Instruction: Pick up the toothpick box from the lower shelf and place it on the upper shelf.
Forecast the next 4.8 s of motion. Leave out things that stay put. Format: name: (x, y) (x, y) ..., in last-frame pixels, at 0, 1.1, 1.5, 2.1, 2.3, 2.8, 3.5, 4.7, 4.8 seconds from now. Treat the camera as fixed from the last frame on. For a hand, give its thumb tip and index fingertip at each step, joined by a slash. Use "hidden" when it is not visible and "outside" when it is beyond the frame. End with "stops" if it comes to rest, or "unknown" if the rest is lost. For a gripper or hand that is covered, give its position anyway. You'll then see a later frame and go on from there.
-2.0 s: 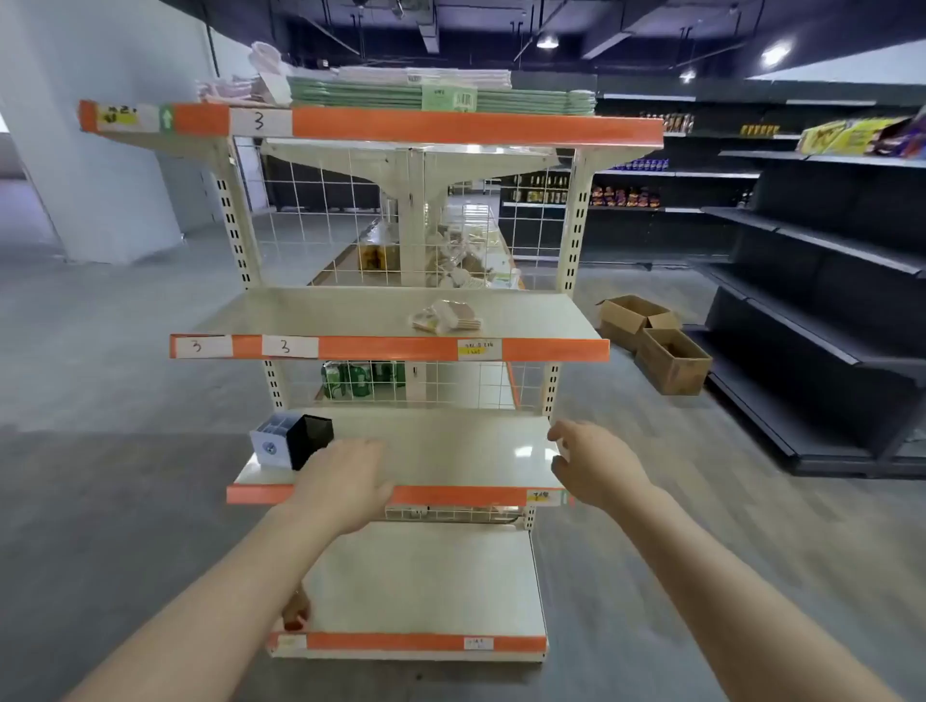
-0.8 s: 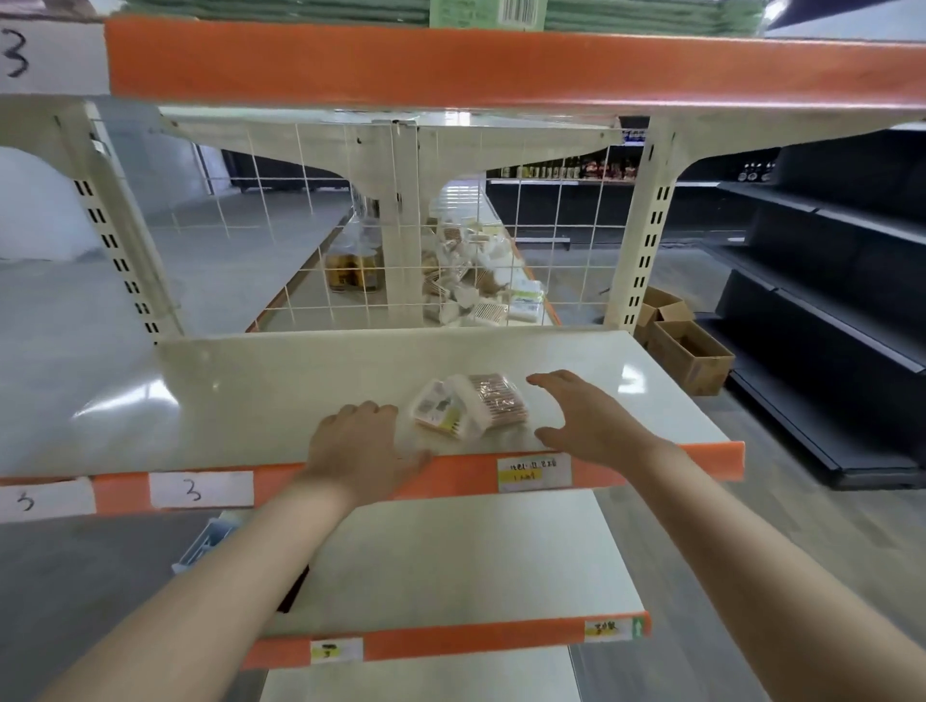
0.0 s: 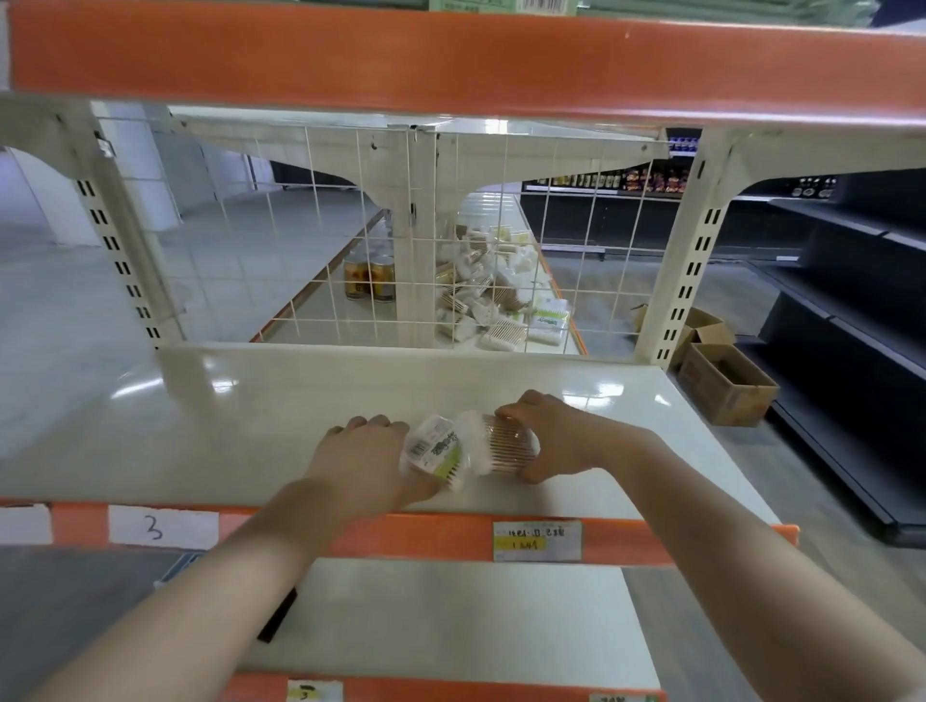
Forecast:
green-label toothpick pack: (435, 449) (480, 427) (548, 453) (747, 546) (841, 559) outside outside (848, 347) (836, 343)
clear toothpick pack: (502, 443) (593, 444) (670, 485) (917, 613) outside outside outside outside (909, 332)
left hand: (450, 470)/(415, 431) (496, 453)/(460, 395) (564, 495)/(531, 420) (781, 595)/(730, 475) (883, 612)/(815, 510) outside outside (875, 355)/(833, 323) (863, 351)/(821, 319)
right hand: (515, 474)/(493, 412) (590, 478)/(596, 410) (651, 520)/(679, 445) (893, 663)/(914, 585) outside outside outside outside/(921, 334) (910, 351)/(901, 329)

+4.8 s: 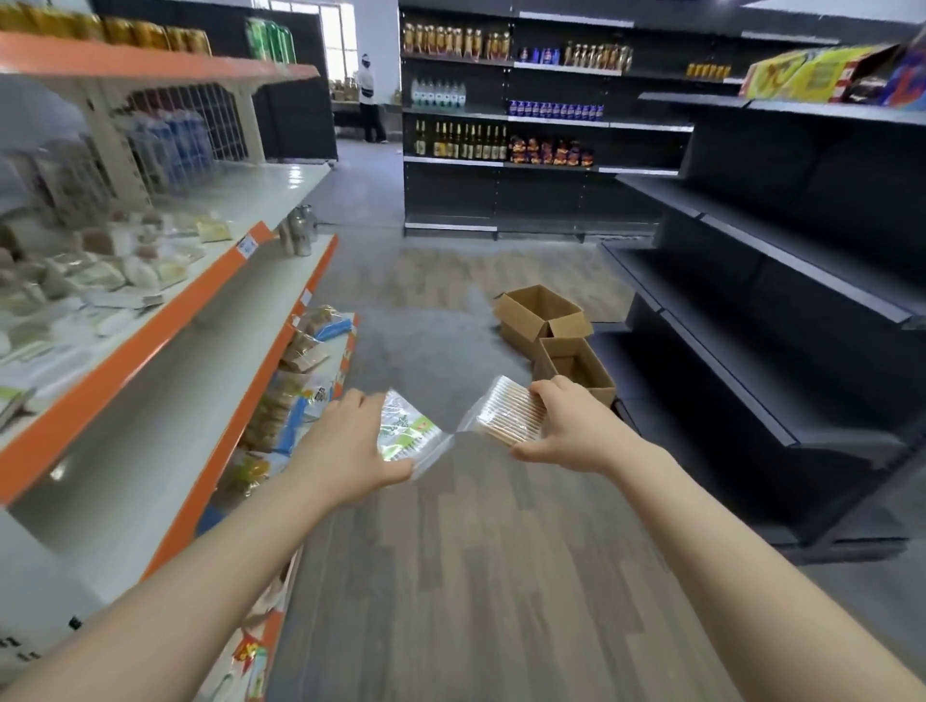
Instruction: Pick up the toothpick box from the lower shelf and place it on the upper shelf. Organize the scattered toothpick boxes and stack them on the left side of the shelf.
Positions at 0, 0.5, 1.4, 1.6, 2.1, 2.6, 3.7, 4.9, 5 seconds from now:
green-label toothpick pack: (408, 431) (349, 359) (195, 263) (164, 237) (109, 210) (61, 209) (88, 202) stops
clear toothpick pack: (509, 411) (429, 352) (259, 282) (215, 269) (141, 261) (87, 262) hidden (130, 255) (130, 255)
left hand: (418, 455)/(390, 389) (361, 379)/(334, 334) (211, 303)/(171, 281) (174, 290)/(125, 277) (106, 282)/(40, 272) (64, 285)/outside (9, 312)/outside outside outside
right hand: (505, 446)/(521, 398) (424, 369)/(436, 336) (260, 287)/(260, 264) (221, 271)/(215, 247) (154, 263)/(136, 240) (99, 262)/(85, 239) (80, 266)/(58, 267) outside outside

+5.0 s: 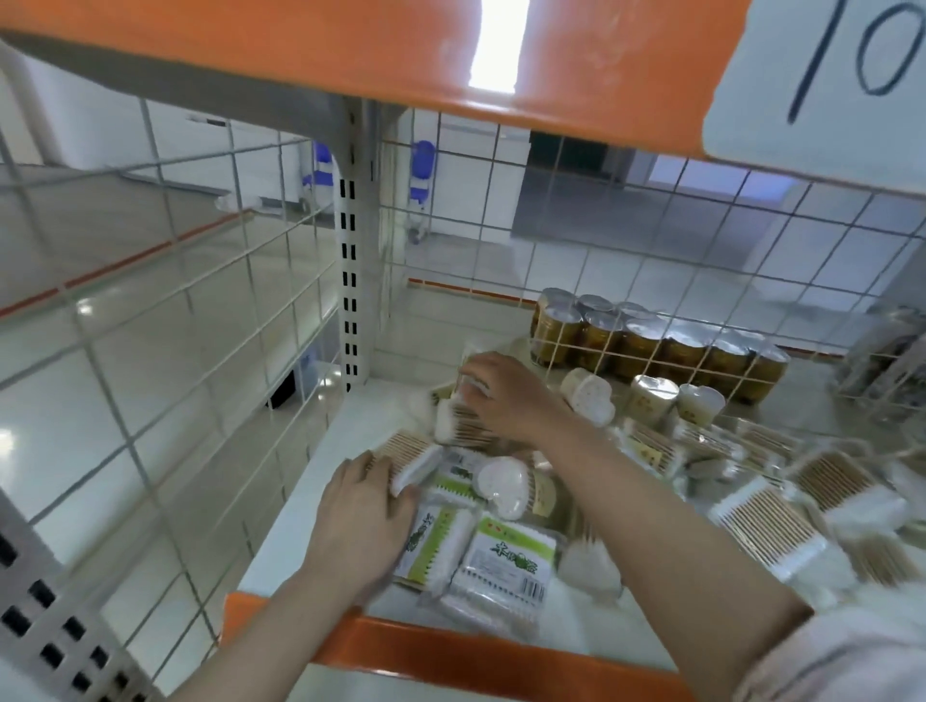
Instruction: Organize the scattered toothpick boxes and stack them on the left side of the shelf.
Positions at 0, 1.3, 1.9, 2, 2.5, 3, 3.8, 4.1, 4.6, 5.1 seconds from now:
green-label toothpick pack: (506, 567) (549, 578) (597, 585) (599, 586) (600, 584) (605, 585) (605, 585) (604, 588) (616, 600) (615, 550)
green-label toothpick pack: (407, 457) (452, 460) (492, 461) (495, 461) (493, 460) (501, 462) (488, 467) stops
green-label toothpick pack: (475, 362) (538, 376) (573, 379) (575, 379) (558, 378) (559, 390) stops
green-label toothpick pack: (433, 547) (482, 550) (526, 554) (529, 551) (521, 549) (533, 547) (515, 549) stops
clear toothpick pack: (480, 612) (512, 622) (557, 629) (559, 628) (560, 625) (577, 615) stops
round toothpick jar with yellow label: (518, 488) (554, 497) (600, 503) (602, 504) (601, 504) (607, 518) stops
toothpick jar with white lid: (464, 423) (509, 439) (548, 444) (549, 445) (549, 443) (556, 438) stops
toothpick jar with heart-shaped lid: (587, 395) (612, 396) (632, 398) stops
left hand: (412, 484)/(393, 456) (460, 472)/(433, 439) (500, 480)/(474, 441) (503, 480)/(477, 440) (501, 473)/(476, 441) (514, 488)/(514, 462) (509, 572)/(521, 565) (505, 599)/(517, 587) (514, 608)/(523, 597) (567, 574)/(572, 547)
right hand: (462, 382)/(457, 366) (493, 409)/(476, 401) (537, 416)/(519, 411) (540, 417)/(521, 410) (539, 413)/(523, 409) (585, 429)/(571, 408) (620, 602)/(633, 522) (611, 650)/(626, 561) (623, 661)/(634, 518) (628, 620)/(648, 476)

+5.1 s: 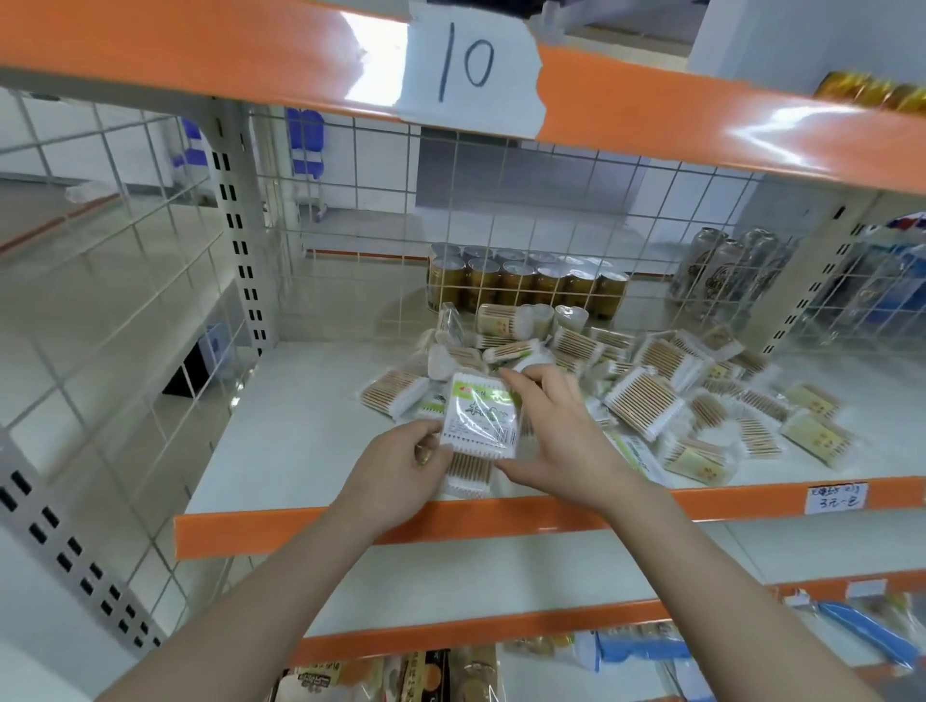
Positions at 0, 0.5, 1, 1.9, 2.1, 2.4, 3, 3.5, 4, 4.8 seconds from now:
green-label toothpick pack: (480, 415) (458, 423) (441, 428) (409, 423) (397, 419) (364, 401) (334, 395) (326, 380) (325, 359) (324, 329)
left hand: (448, 438)/(453, 423) (425, 438)/(434, 434) (403, 438)/(409, 420) (378, 431)/(379, 395) (370, 434)/(355, 363) (345, 420)/(348, 374) (316, 413)/(318, 372) (305, 401)/(306, 366) (326, 365)/(326, 317) (340, 341)/(325, 307)
right hand: (491, 457)/(496, 359) (489, 452)/(487, 357) (479, 405)/(466, 373) (446, 388)/(433, 369) (432, 384)/(416, 363) (434, 374)/(418, 350) (456, 358)/(446, 340) (428, 349)/(416, 335) (402, 352)/(398, 345) (398, 373)/(384, 360)

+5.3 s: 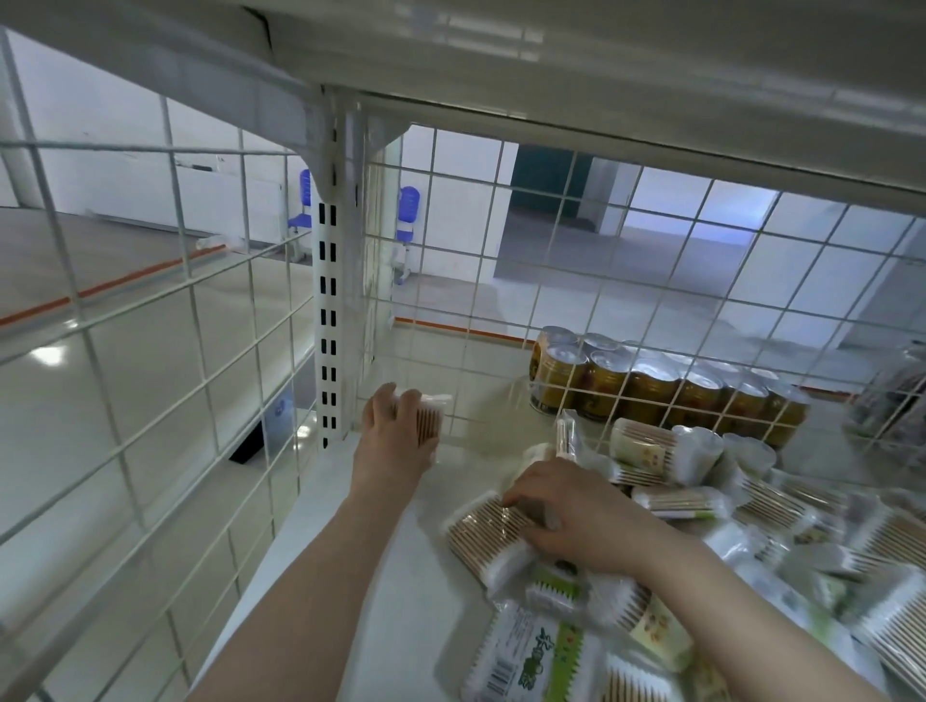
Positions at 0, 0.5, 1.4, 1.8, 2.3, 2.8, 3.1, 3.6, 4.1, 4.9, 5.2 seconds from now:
green-label toothpick pack: (489, 538) (491, 538) (478, 513) (476, 485) (477, 487) (471, 494) (470, 495) (462, 504) (386, 471) (412, 481) (420, 480)
left hand: (433, 438)/(412, 389) (431, 447)/(403, 378) (394, 491)/(399, 460) (446, 535)/(433, 468) (459, 531)/(453, 477) (450, 535)/(434, 483) (444, 537)/(431, 486) (436, 511)/(436, 502) (384, 510)/(364, 484) (428, 513)/(399, 443) (416, 535)/(405, 465)
right hand: (508, 516)/(484, 485) (507, 522)/(483, 490) (490, 525)/(470, 491) (497, 473)/(477, 453) (498, 442)/(481, 434) (503, 445)/(476, 441) (501, 450)/(476, 444) (493, 455)/(472, 442) (550, 455)/(529, 435) (562, 469)/(542, 453) (561, 457)/(547, 445)

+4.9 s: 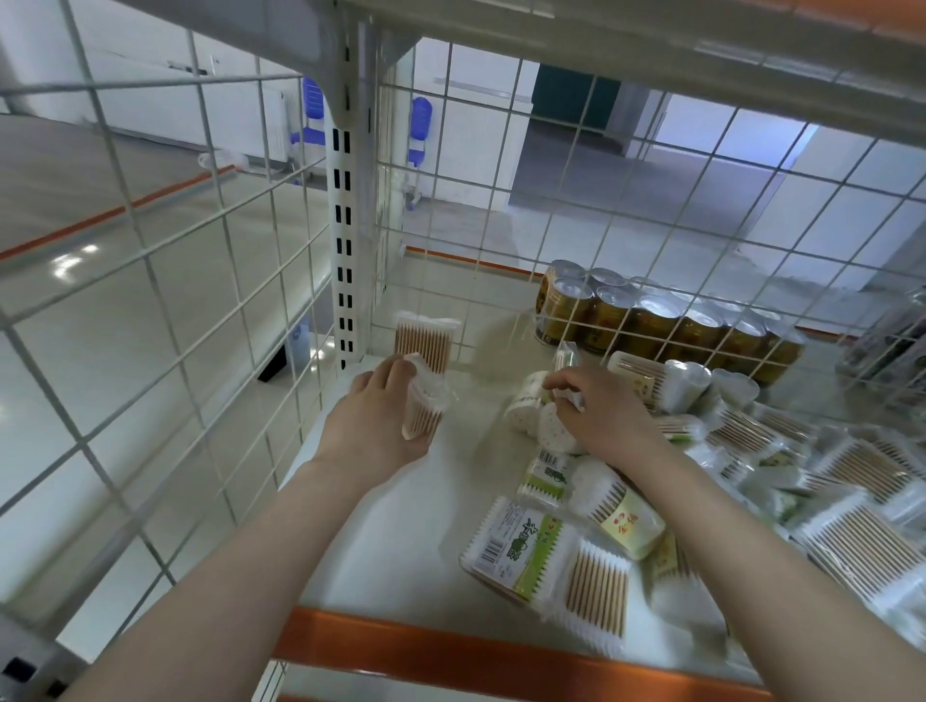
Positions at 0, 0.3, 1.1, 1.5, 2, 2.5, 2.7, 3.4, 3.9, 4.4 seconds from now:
green-label toothpick pack: (422, 400) (429, 399) (428, 362) (429, 357) (427, 347) (421, 352) (420, 353) stops
green-label toothpick pack: (566, 360) (566, 360) (566, 360) (563, 362) (564, 358) (528, 342) (511, 346) (502, 414) (494, 406) (491, 399)
left hand: (436, 426)/(411, 366) (426, 444)/(416, 386) (405, 424)/(414, 351) (422, 406)/(420, 333) (429, 415)/(437, 367) (442, 404)/(450, 372) (449, 407)/(449, 369) (457, 438)/(455, 410) (436, 412)/(440, 398) (448, 429)/(451, 395)
right hand: (557, 394)/(541, 380) (558, 383)/(546, 372) (557, 378)/(549, 369) (561, 372)/(558, 356) (538, 371)/(561, 346) (523, 355)/(528, 328) (519, 341)/(519, 317) (530, 386)/(513, 390) (526, 418)/(509, 384) (530, 382)/(524, 368)

